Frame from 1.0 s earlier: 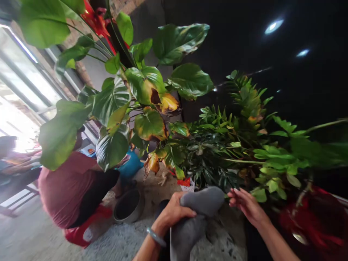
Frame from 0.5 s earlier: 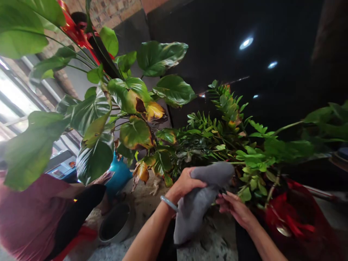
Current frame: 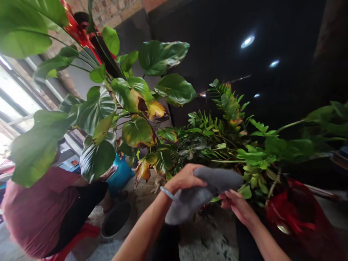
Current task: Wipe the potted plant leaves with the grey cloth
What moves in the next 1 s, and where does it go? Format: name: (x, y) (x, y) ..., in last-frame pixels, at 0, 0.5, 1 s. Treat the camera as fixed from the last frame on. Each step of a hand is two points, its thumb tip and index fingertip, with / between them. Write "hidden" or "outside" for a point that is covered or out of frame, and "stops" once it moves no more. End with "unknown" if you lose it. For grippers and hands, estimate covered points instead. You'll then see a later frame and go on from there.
grey cloth: (202, 190) (208, 204) (204, 205)
left hand: (207, 179)/(210, 168) (208, 197)/(218, 187) (201, 202)/(205, 188)

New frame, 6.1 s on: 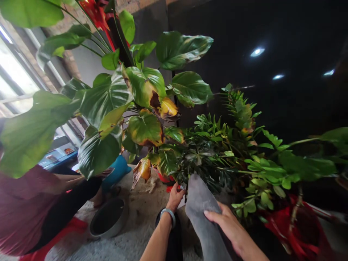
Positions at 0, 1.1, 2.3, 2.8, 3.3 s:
grey cloth: (204, 214) (213, 226) (205, 238) (199, 224) (200, 225)
left hand: (186, 191)/(185, 185) (196, 191)/(192, 192) (194, 193)/(190, 194) unknown
right hand: (205, 210)/(201, 202) (214, 211)/(214, 209) (205, 228)/(202, 225) (199, 218)/(193, 211) (198, 214)/(195, 209)

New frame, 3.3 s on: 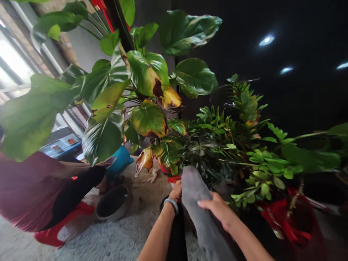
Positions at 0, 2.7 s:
right hand: (199, 200)/(195, 197) (193, 198)/(188, 189)

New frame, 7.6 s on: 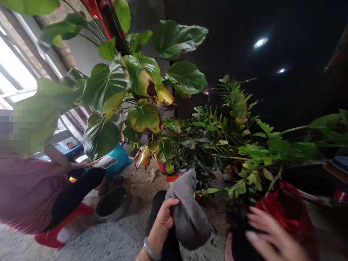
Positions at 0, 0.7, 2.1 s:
grey cloth: (188, 210) (219, 171) (202, 219)
left hand: (178, 202)/(179, 198) (182, 169)/(179, 160) (201, 228)/(202, 201)
right hand: (251, 224)/(252, 210) (222, 158)/(221, 159) (193, 205)/(181, 198)

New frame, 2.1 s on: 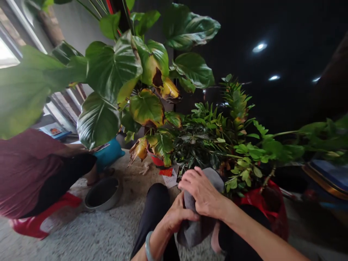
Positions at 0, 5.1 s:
grey cloth: (198, 210) (207, 186)
left hand: (198, 218)/(199, 193) (174, 169)/(175, 164)
right hand: (191, 197)/(179, 191) (205, 176)/(206, 173)

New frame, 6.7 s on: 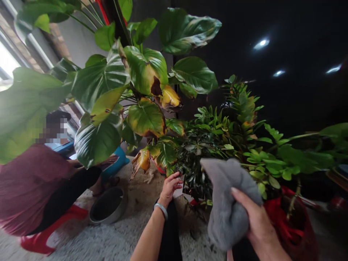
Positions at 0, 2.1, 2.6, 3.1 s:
grey cloth: (228, 202) (181, 203) (191, 215) (204, 212)
right hand: (230, 189)/(227, 182) (179, 199)/(182, 192) (188, 208)/(190, 203) (213, 206)/(214, 201)

